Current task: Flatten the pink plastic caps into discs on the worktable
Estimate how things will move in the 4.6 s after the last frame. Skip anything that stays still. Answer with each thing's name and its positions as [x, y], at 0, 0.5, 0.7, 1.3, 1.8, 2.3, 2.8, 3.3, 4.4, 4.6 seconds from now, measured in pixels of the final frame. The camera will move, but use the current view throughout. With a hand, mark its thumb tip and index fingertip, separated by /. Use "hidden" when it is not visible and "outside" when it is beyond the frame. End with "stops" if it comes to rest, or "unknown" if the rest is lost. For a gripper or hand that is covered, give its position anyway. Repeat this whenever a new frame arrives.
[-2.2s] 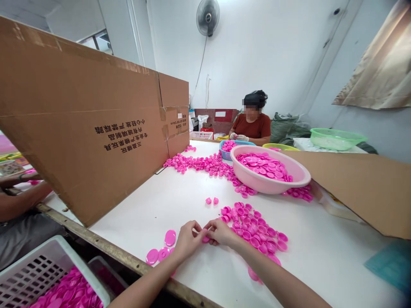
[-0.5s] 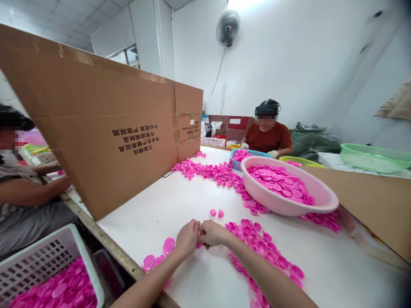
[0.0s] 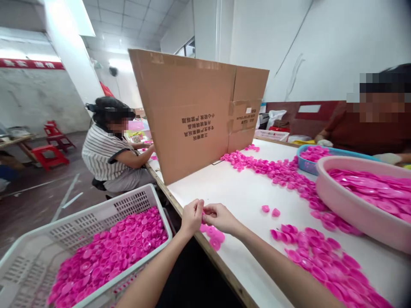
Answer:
pink plastic cap with lid: [203, 214] [161, 213] [153, 214] hidden hidden hidden hidden hidden hidden hidden
pink plastic disc: [218, 221] [218, 221] [218, 221] [218, 221] [219, 219] [223, 210] [225, 213] [228, 215] [249, 227] [251, 230]
pile of pink plastic caps: [324, 261] [324, 261] [324, 261] [324, 261] [324, 261] [332, 268] [339, 274] stops
left hand: [202, 200]/[200, 213] [158, 202]/[159, 213] [154, 202]/[154, 211] unknown
right hand: [202, 215]/[201, 217] [161, 216]/[159, 217] [152, 219]/[150, 212] [247, 234]/[246, 232] [281, 284]/[313, 283] [295, 261]/[308, 254] [309, 254]/[309, 243] [281, 227]/[280, 221] [253, 225]/[250, 225] [251, 223]/[250, 226]

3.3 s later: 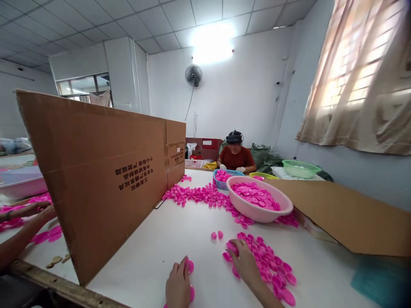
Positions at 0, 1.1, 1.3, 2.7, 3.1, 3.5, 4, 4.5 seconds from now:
pink plastic disc: [189, 266] [210, 265] [211, 267] [196, 270] hidden hidden hidden hidden
pink plastic disc: hidden [199, 256] [199, 256] [199, 256] [198, 259] [226, 266] [220, 254] [205, 251]
pink plastic cap: [214, 236] [214, 236] [214, 236] [214, 236] [214, 236] [213, 233] [203, 259] [201, 263]
left hand: [185, 265]/[186, 256] [209, 260]/[210, 263] [208, 254]/[209, 259] [195, 249]/[195, 264] unknown
right hand: [230, 249]/[227, 243] [213, 262]/[210, 262] [211, 260]/[211, 263] [201, 264]/[198, 261] [198, 274]/[188, 264] [222, 275]/[215, 275] [218, 253]/[216, 251] [206, 252]/[205, 253]

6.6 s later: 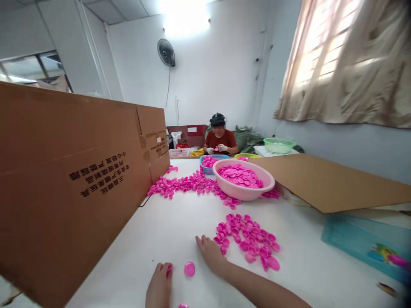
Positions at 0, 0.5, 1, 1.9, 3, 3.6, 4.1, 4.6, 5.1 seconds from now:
pink plastic disc: [169, 269] [174, 254] [199, 241] [200, 244] hidden hidden hidden hidden hidden
pink plastic disc: [189, 269] [189, 269] [189, 269] [189, 269] [189, 269] [183, 262] [189, 244] [197, 245] [197, 244]
pink plastic cap: hidden hidden hidden hidden hidden [195, 240] [197, 250] [199, 252] [199, 252]
left hand: [170, 269]/[173, 267] [177, 250]/[178, 249] [197, 237]/[198, 237] [194, 228]/[194, 226] [149, 275]/[149, 276] [188, 262]/[188, 265] [190, 238]/[190, 240] [196, 241]/[198, 248] [196, 237]/[195, 240]
right hand: [208, 246]/[197, 237] [206, 247]/[198, 237] [201, 239]/[199, 242] [201, 250]/[200, 246] [221, 230]/[215, 229] [197, 240]/[192, 233] [204, 240]/[199, 237] [200, 246]/[199, 250] [200, 250]/[199, 249]

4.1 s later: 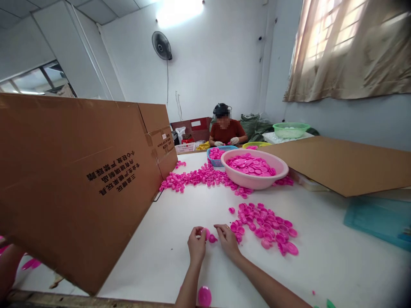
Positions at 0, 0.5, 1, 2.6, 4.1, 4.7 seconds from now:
pink plastic disc: [205, 234] [214, 237] [215, 238] hidden hidden hidden
pink plastic cap: hidden hidden hidden [230, 225] [212, 240] [214, 243]
left hand: [205, 229]/[204, 230] [211, 231]/[213, 237] [210, 227]/[210, 230] unknown
right hand: [218, 230]/[213, 227] [215, 235]/[214, 239] [215, 239]/[214, 238] [232, 223]/[230, 226] [212, 232]/[212, 228] [213, 236]/[213, 236]

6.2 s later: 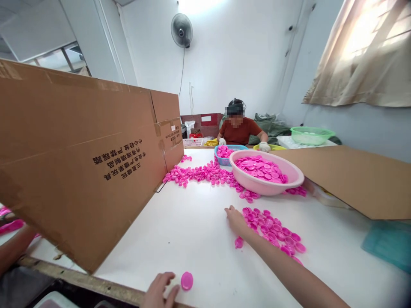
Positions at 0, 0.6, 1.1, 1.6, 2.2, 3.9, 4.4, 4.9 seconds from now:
pink plastic disc: [187, 281] [194, 245] [213, 231] [217, 232] [224, 227] hidden hidden hidden
pink plastic cap: [228, 213] [211, 238] [218, 236] [220, 238] [222, 237] hidden hidden hidden
left hand: [179, 287]/[181, 276] [197, 240]/[197, 240] [213, 228]/[212, 229] [217, 232]/[217, 234] [215, 222]/[215, 217] [219, 240]/[212, 230] unknown
right hand: [232, 219]/[225, 215] [211, 229]/[208, 232] [217, 225]/[216, 231] [218, 231]/[218, 235] [220, 233]/[226, 240] [292, 238]/[286, 230] [303, 199]/[303, 194] [291, 188]/[293, 188]

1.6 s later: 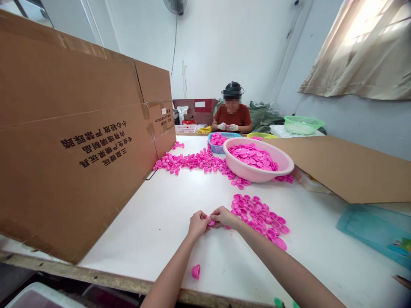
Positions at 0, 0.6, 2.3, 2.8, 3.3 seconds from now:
left hand: [209, 218]/[208, 220] [207, 209]/[207, 204] [211, 227]/[204, 217] unknown
right hand: [210, 217]/[210, 221] [212, 219]/[218, 225] [280, 223]/[275, 214] [292, 186]/[292, 181] [280, 176]/[282, 175]

